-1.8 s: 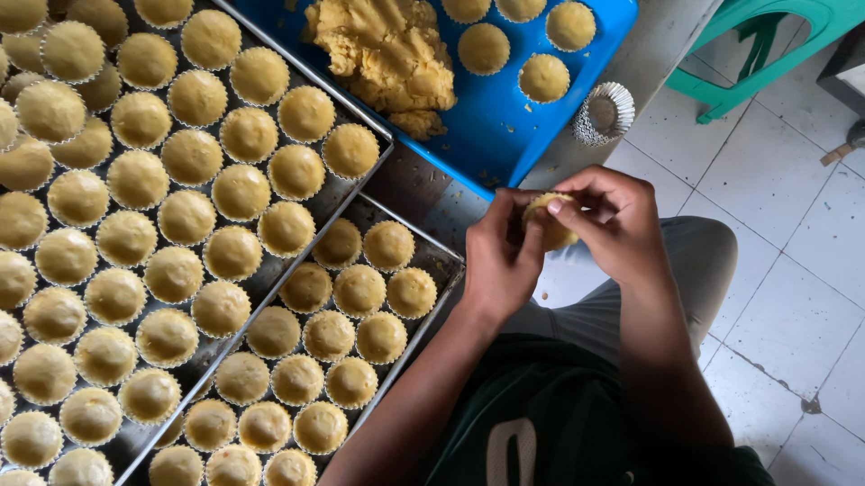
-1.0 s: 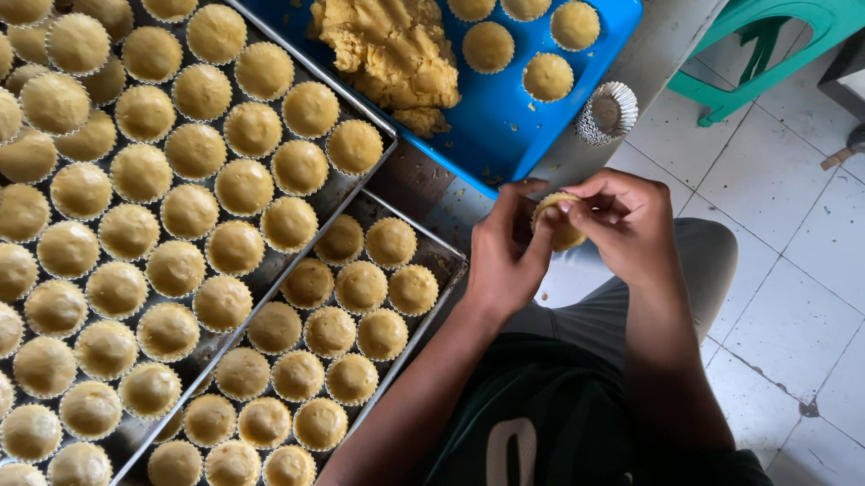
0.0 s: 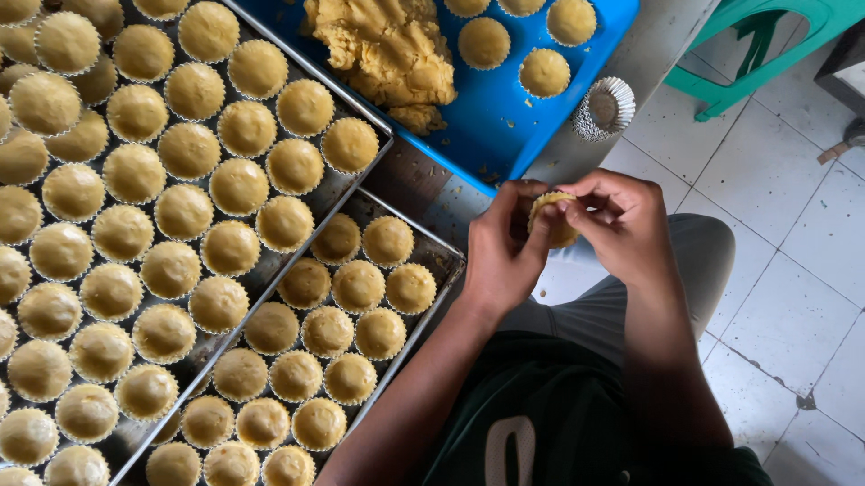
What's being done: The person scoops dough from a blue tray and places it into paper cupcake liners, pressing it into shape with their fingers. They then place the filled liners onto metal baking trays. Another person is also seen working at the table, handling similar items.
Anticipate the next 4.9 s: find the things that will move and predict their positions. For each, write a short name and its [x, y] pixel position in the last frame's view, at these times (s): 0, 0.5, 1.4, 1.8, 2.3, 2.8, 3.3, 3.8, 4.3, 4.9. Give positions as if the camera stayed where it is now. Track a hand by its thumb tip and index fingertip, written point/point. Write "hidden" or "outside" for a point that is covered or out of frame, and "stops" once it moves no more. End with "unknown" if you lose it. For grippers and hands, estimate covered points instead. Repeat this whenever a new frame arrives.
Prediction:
dough-lined tart mold: [553, 219] [552, 220] [555, 215] [541, 212] stops
left hand: [545, 212]/[547, 195] [544, 216]/[548, 208] [529, 208]/[535, 166] [536, 203]/[530, 183] [537, 196]/[534, 178] [533, 202]/[530, 178] [534, 205]/[518, 176] [540, 206]/[534, 186] [530, 200]/[529, 177] [530, 197]/[533, 176]
right hand: [565, 204]/[564, 195] [552, 206]/[555, 194] [587, 167]/[570, 173] [581, 197]/[567, 214] [569, 191]/[550, 187] [569, 195]/[563, 217] [570, 185]/[550, 191] [576, 186]/[571, 216] [574, 185]/[565, 205] [557, 195]/[561, 216]

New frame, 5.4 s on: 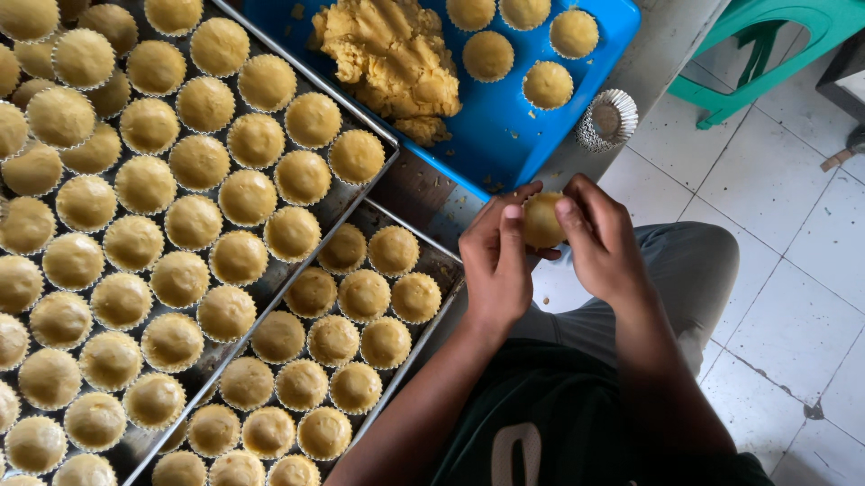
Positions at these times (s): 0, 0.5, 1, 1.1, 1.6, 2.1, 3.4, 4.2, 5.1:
dough-lined tart mold: [543, 220] [540, 220] [540, 219] [543, 218] [540, 222] [540, 216] [536, 215] [525, 218] [546, 224]
left hand: [507, 204]/[538, 185] [536, 213]/[533, 187] [532, 211]/[522, 196] [537, 210]/[525, 196] [522, 211]/[505, 205] [537, 207]/[534, 196] [523, 213]/[501, 217] [517, 209]/[504, 197] [544, 217]/[545, 190]
right hand: [569, 197]/[563, 223] [575, 186]/[562, 210] [571, 197]/[563, 230] [575, 191]/[566, 226] [575, 198]/[570, 231] [584, 194]/[565, 229] [570, 203]/[577, 236] [577, 198]/[581, 233] [573, 196]/[565, 229]

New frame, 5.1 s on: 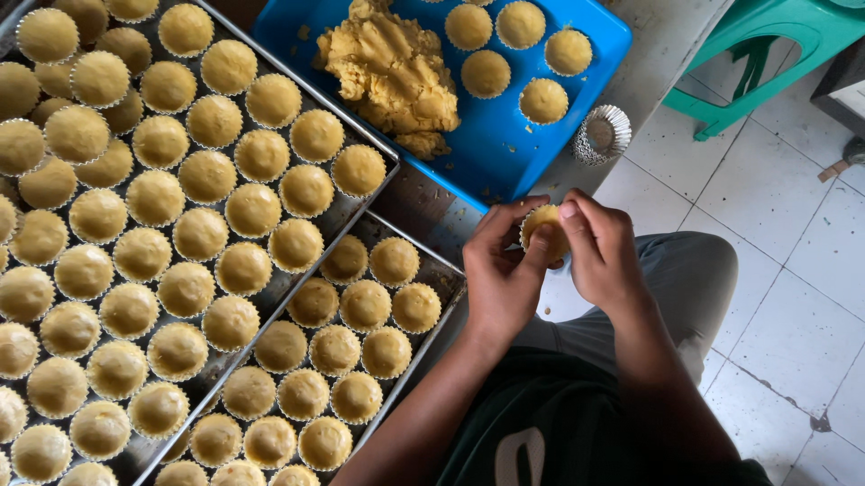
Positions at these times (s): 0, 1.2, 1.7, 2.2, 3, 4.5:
dough-lined tart mold: [545, 232] [531, 205] [529, 212] [524, 161] outside outside
fluted metal tart mold: [604, 131] [604, 131] [604, 131] hidden hidden [482, 235]
left hand: [542, 226]/[543, 199] [486, 219]/[513, 177] [518, 220]/[518, 185] [524, 238]/[500, 202] [582, 253]/[562, 235] [486, 240]/[474, 208]
right hand: [570, 205]/[563, 238] [481, 133]/[463, 115] [531, 241]/[503, 165] [518, 200]/[497, 97] outside [434, 154]/[444, 59]

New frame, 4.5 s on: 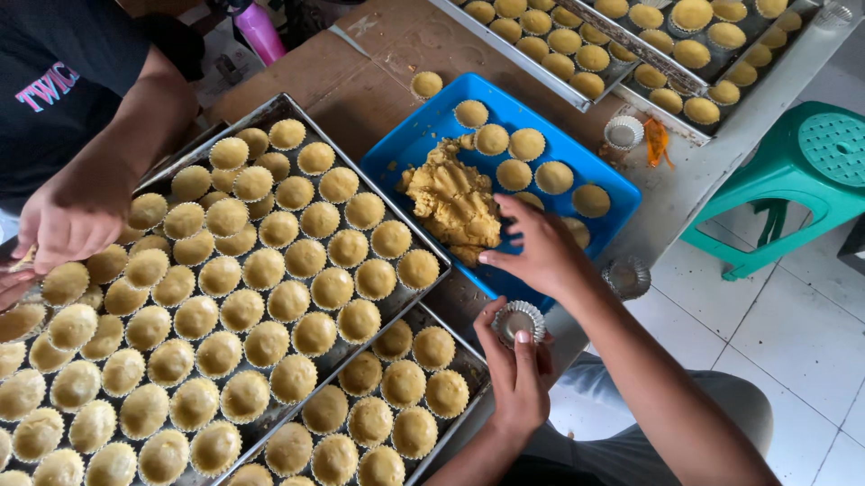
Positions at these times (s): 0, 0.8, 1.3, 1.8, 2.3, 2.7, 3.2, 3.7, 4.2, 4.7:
dough-lined tart mold: [591, 200] [591, 200] [591, 200] [591, 200] [606, 202] [595, 216] [575, 283] [565, 330] [513, 203] [486, 179]
dough-lined tart mold: [574, 234] [574, 234] [574, 234] [574, 234] [574, 234] [572, 255] [523, 319] [533, 326] [480, 193] [472, 153]
fluted metal tart mold: [518, 324] [514, 321] [520, 327] [543, 339] [566, 352] [396, 308] stops
small piece of yellow dough: hidden [542, 300] [525, 327] [544, 340] [562, 353] [396, 313] stops
left hand: [520, 331]/[511, 305] [505, 336]/[511, 301] [508, 324]/[520, 316] [578, 345]/[564, 352] [613, 352]/[593, 332] [586, 275]/[590, 236] [527, 345]/[519, 298] [539, 373]/[510, 331] [493, 230]/[468, 203] [477, 211]/[457, 181]
right hand: [483, 260]/[499, 194] [546, 306]/[527, 285] [564, 305]/[557, 287] [577, 246]/[572, 201] [624, 213]/[600, 189] [613, 220]/[594, 195] [577, 313]/[556, 262] [559, 368]/[553, 310] [512, 231]/[506, 182] [492, 200]/[471, 158]

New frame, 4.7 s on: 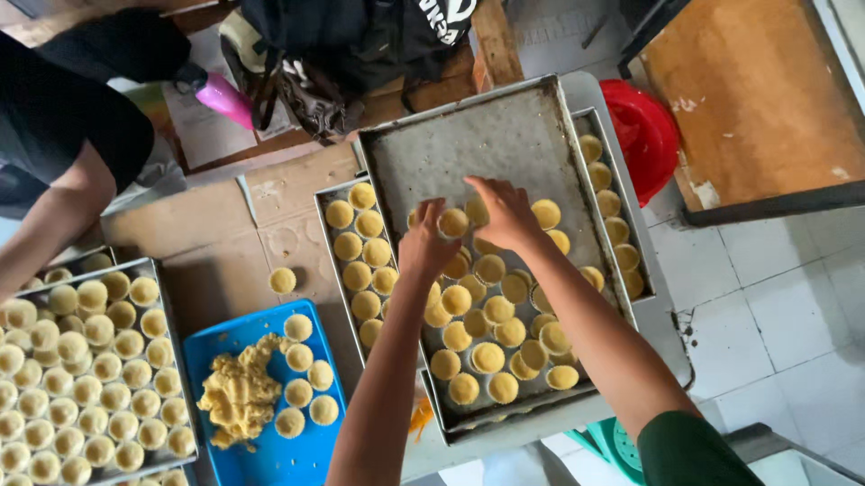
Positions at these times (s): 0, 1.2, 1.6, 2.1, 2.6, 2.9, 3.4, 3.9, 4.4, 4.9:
dough-lined tart mold: [320, 375] [431, 236] [427, 214] [446, 97] outside stops
dough-lined tart mold: [297, 393] [408, 249] [376, 267] [394, 116] outside stops
dough-lined tart mold: [323, 410] [323, 410] [323, 410] [323, 410] [323, 410] [323, 410] [441, 211] [437, 117] [409, 135] outside
dough-lined tart mold: [289, 423] [289, 423] [289, 423] [289, 423] [289, 423] [289, 423] [357, 116] [315, 39] [355, 94] outside
dough-lined tart mold: [477, 212] outside stops
dough-lined tart mold: [453, 223] outside stops
left hand: [459, 243]/[446, 203] [438, 280]/[421, 246] [418, 329]/[398, 301] [444, 203]/[422, 183] [443, 205]/[403, 174] [428, 296]/[408, 267] [408, 227]/[406, 198] [431, 225]/[398, 194] [444, 234]/[415, 215] [425, 178]/[397, 154]
right hand: [479, 232]/[467, 180] [458, 268]/[439, 222] [464, 285]/[451, 233] [469, 185]/[474, 134] [481, 174]/[489, 118] [477, 259]/[465, 218] [448, 217]/[423, 186] [457, 181]/[443, 137] [463, 228]/[434, 188] [470, 166]/[446, 131]

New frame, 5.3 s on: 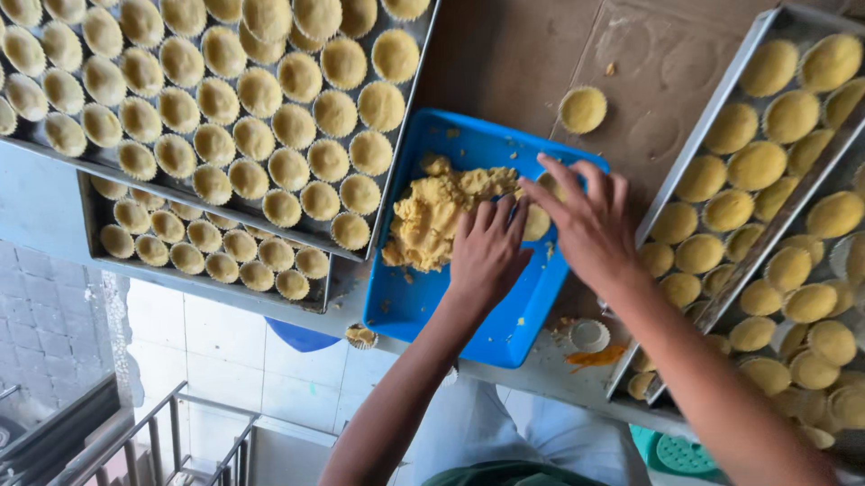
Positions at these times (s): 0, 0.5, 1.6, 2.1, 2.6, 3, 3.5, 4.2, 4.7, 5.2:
dough-lined tart mold: [556, 185] [575, 260] outside outside outside outside outside hidden hidden hidden
dough-lined tart mold: [532, 221] [543, 277] outside outside outside outside outside hidden hidden hidden
dough-lined tart mold: [582, 109] [582, 109] [582, 109] [655, 117] [730, 335] [633, 269] [715, 325] hidden hidden hidden
stack of fluted metal molds: [365, 404] [365, 404] hidden hidden hidden hidden hidden [512, 451] [415, 442] [403, 419]
left hand: [523, 254]/[524, 201] [534, 296]/[528, 259] [602, 221]/[589, 181] [593, 161]/[588, 107] [650, 331]/[674, 284] [599, 272]/[619, 230] [640, 462]/[649, 434] outside outside outside
right hand: [560, 210]/[524, 183] [571, 280]/[557, 237] [639, 232]/[659, 187] [619, 148]/[610, 85] [650, 337]/[648, 317] [654, 346]/[666, 316] outside/[637, 470] outside outside outside

